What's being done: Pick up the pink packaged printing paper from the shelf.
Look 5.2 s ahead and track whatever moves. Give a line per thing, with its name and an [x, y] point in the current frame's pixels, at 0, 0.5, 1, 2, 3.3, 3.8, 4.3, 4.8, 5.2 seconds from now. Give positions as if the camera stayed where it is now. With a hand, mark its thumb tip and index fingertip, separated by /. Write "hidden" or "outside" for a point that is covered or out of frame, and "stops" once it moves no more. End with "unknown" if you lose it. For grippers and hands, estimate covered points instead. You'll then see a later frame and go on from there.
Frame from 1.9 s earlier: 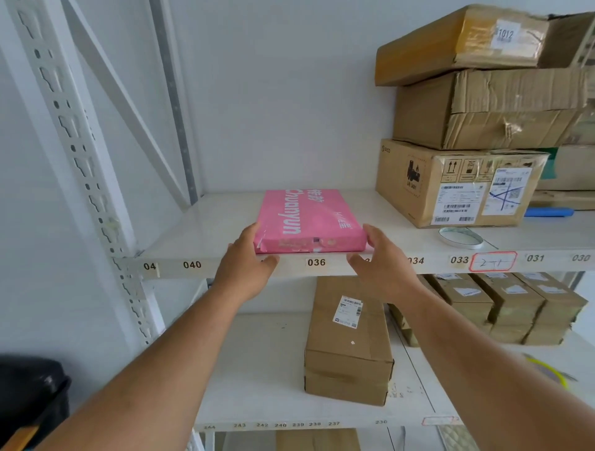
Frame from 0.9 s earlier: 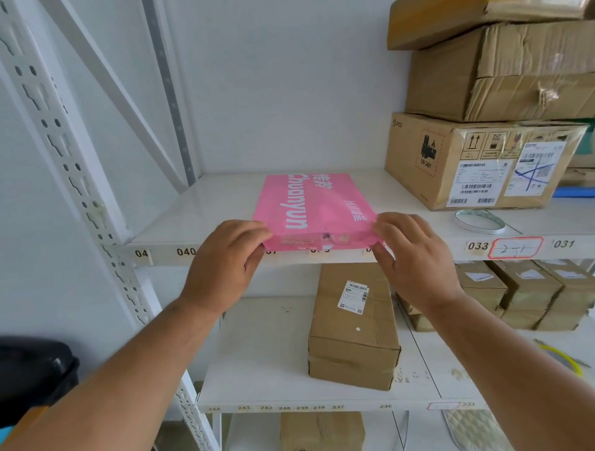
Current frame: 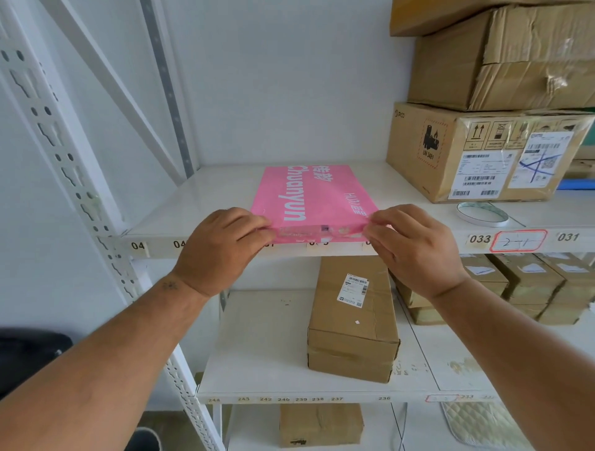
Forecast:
left hand: [265, 238]/[267, 231] [265, 234]/[260, 232] [275, 239]/[270, 215] [280, 222]/[272, 223] [248, 235]/[252, 220] [256, 227]/[252, 217] [267, 213]/[266, 216] [271, 236]/[247, 216] [247, 244]/[241, 222]
right hand: [373, 228]/[372, 227] [375, 227]/[376, 226] [364, 231]/[362, 221] [362, 208]/[370, 213] [332, 224]/[355, 200] [330, 224]/[351, 201] [328, 211]/[338, 227] [350, 229]/[378, 192] [388, 236]/[400, 216]

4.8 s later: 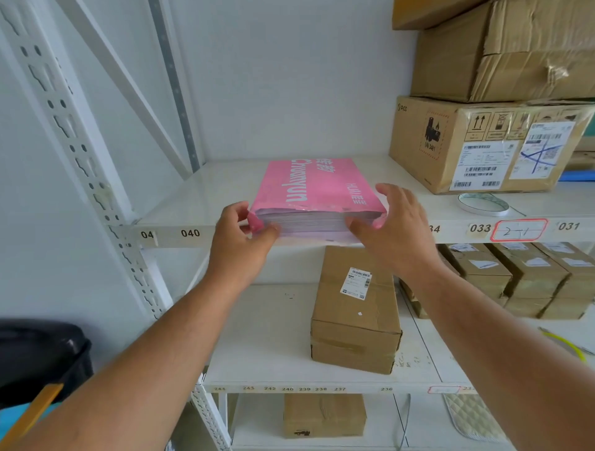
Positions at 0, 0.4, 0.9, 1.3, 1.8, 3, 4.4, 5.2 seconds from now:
pink pack of printing paper: [315, 194] [319, 197] [332, 192] [330, 194] [322, 195] [322, 193] stops
left hand: [275, 224]/[252, 205] [252, 232]/[246, 211] [320, 230]/[316, 187] [311, 224]/[316, 196] [311, 219]/[313, 205] [311, 216]/[309, 200] [312, 213]/[314, 193] [312, 213]/[315, 197]
right hand: [351, 217]/[378, 182] [389, 224]/[401, 205] [337, 238]/[339, 226] [323, 250]/[320, 244] [317, 235]/[315, 226] [317, 230]/[316, 223] [314, 231]/[317, 223] [328, 230]/[320, 225]

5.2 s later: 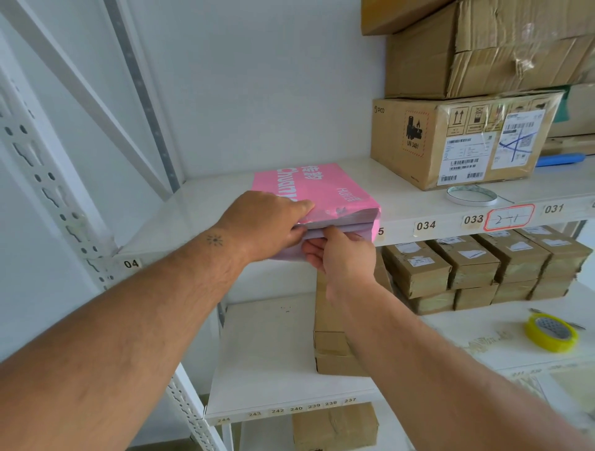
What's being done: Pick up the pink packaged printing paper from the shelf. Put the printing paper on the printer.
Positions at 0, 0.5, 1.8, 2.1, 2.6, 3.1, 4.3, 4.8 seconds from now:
stack of white paper sheets: [321, 233] [322, 249] [355, 305] [383, 374] [384, 361] hidden outside outside
left hand: [309, 222]/[309, 205] [310, 223]/[311, 205] [311, 228]/[317, 202] [289, 232]/[304, 204] [325, 376]/[333, 363] [357, 415]/[355, 364] outside outside
right hand: [327, 238]/[317, 233] [337, 250]/[329, 253] [402, 333]/[381, 317] [461, 422]/[435, 418] [458, 424]/[442, 401] [493, 383]/[466, 375] outside unknown

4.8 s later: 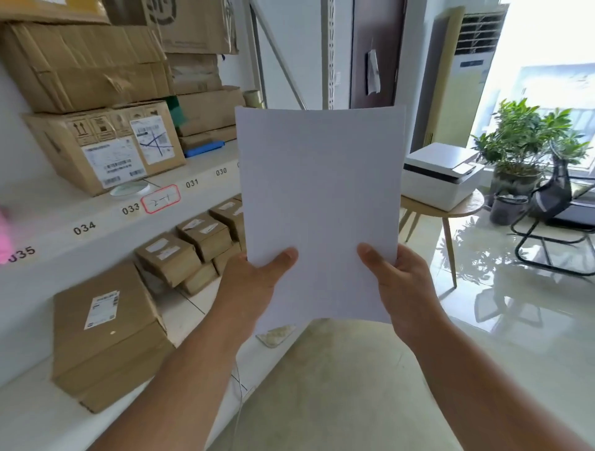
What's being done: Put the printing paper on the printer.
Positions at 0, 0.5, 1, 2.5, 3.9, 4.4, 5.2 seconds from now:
stack of white paper sheets: [322, 219] [433, 201] [474, 187] [519, 130] [485, 127] [463, 138] [444, 162]
left hand: [295, 251]/[292, 252] [425, 223]/[419, 222] [464, 196]/[454, 199] [512, 131]/[503, 137] [492, 121]/[489, 125] [479, 130]/[471, 129] [454, 153]/[444, 154]
right hand: [365, 247]/[359, 246] [485, 231]/[479, 230] [517, 208]/[513, 207] [546, 135]/[545, 135] [508, 123]/[506, 124] [486, 127]/[483, 130] [461, 148]/[460, 151]

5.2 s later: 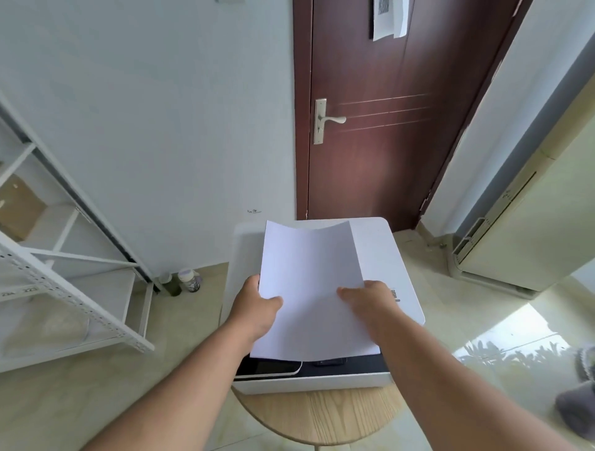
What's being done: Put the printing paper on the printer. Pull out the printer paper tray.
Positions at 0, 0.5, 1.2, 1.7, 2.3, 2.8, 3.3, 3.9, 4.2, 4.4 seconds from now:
left hand: [277, 298]/[270, 279] [280, 291]/[272, 276] [267, 302]/[268, 272] [226, 396]/[218, 382] [260, 385]/[240, 381] [259, 386]/[245, 389] [257, 389]/[243, 389] [256, 387]/[239, 388] [258, 386]/[238, 385] [258, 387]/[243, 384]
right hand: [341, 291]/[342, 294] [339, 286]/[341, 292] [375, 293]/[382, 306] [403, 395]/[400, 390] [376, 381]/[398, 369] [373, 382]/[393, 370] stops

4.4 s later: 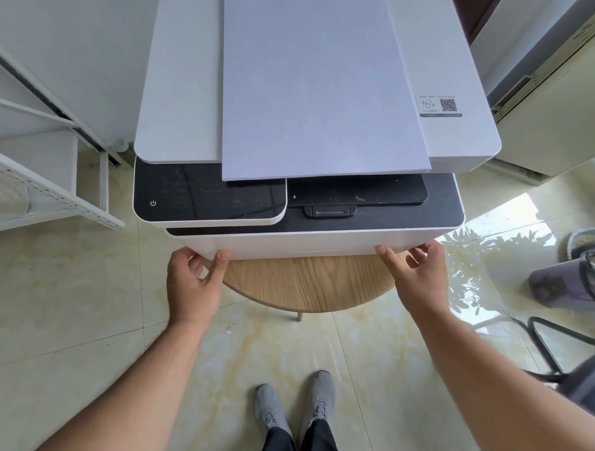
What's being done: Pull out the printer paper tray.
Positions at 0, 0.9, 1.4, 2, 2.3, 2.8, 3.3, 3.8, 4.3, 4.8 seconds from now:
printer paper tray: [303, 254] [302, 255] [304, 258] [304, 258] [305, 258] [305, 258] [314, 265] [316, 277] [319, 303] [320, 313]
left hand: [225, 250]/[207, 248] [224, 249]/[196, 252] [224, 249]/[197, 255] [225, 250]/[197, 259] [225, 249]/[209, 257] [224, 250]/[208, 264] [216, 257]/[211, 268] [221, 291]/[209, 295] [222, 349]/[205, 346] [222, 368]/[204, 360]
right hand: [378, 247]/[406, 239] [379, 246]/[413, 247] [381, 248]/[414, 251] [379, 247]/[406, 245] [380, 246]/[403, 243] [381, 246]/[404, 248] [395, 249]/[410, 255] [412, 288]/[409, 298] [420, 346]/[419, 350] [424, 362]/[425, 353]

